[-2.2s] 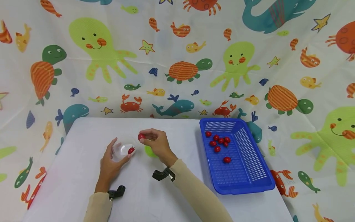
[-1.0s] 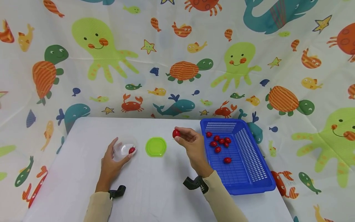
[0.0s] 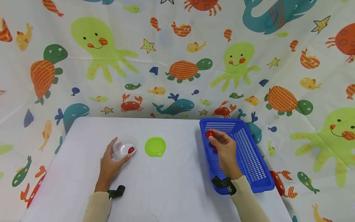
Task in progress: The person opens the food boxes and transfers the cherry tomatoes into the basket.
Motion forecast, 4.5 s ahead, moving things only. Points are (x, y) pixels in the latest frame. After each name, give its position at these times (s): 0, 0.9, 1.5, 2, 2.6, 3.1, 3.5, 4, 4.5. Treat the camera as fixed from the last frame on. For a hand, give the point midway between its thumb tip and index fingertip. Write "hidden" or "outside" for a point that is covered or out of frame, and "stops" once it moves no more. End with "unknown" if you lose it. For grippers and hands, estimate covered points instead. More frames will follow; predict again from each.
red cherry tomato: (210, 134) (223, 136) (228, 138) (227, 142) (225, 145) (223, 147) stops
right hand: (209, 133) (222, 135) (227, 137) (225, 142) (221, 145) (220, 147) (218, 147) (219, 145) (216, 134)

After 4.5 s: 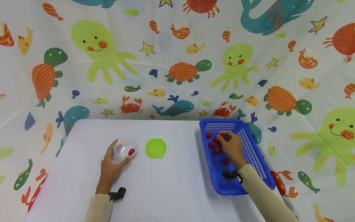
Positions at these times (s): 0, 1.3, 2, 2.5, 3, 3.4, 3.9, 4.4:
right hand: (216, 135) (167, 139) (139, 144) (129, 145) (121, 144) (121, 144) (119, 150) (118, 150)

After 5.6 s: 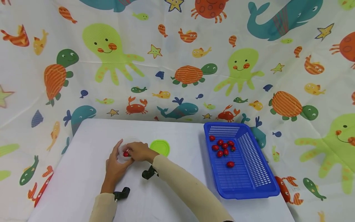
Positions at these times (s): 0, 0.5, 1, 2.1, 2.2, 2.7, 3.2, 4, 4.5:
red cherry tomato: (126, 154) (127, 153) (128, 149) (135, 141) (135, 140) (141, 137) (150, 135) (173, 130) (183, 130)
right hand: (121, 151) (119, 154) (121, 152) (127, 141) (128, 140) (134, 136) (143, 134) (167, 130) (178, 128)

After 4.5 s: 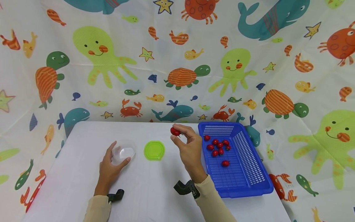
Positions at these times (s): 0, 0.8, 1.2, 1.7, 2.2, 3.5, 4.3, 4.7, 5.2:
red cherry tomato: (175, 131) (174, 130) (175, 131) (179, 134) (182, 134) (220, 137) (228, 142) (230, 145) (228, 149)
right hand: (170, 130) (169, 128) (170, 130) (174, 133) (178, 133) (216, 136) (224, 141) (227, 144) (224, 149)

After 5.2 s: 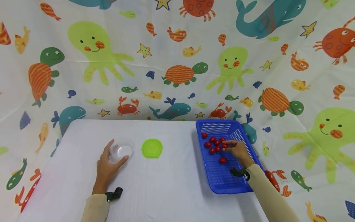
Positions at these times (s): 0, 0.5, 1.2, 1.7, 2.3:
left hand: (116, 149) (116, 148) (116, 149) (115, 150) (108, 148)

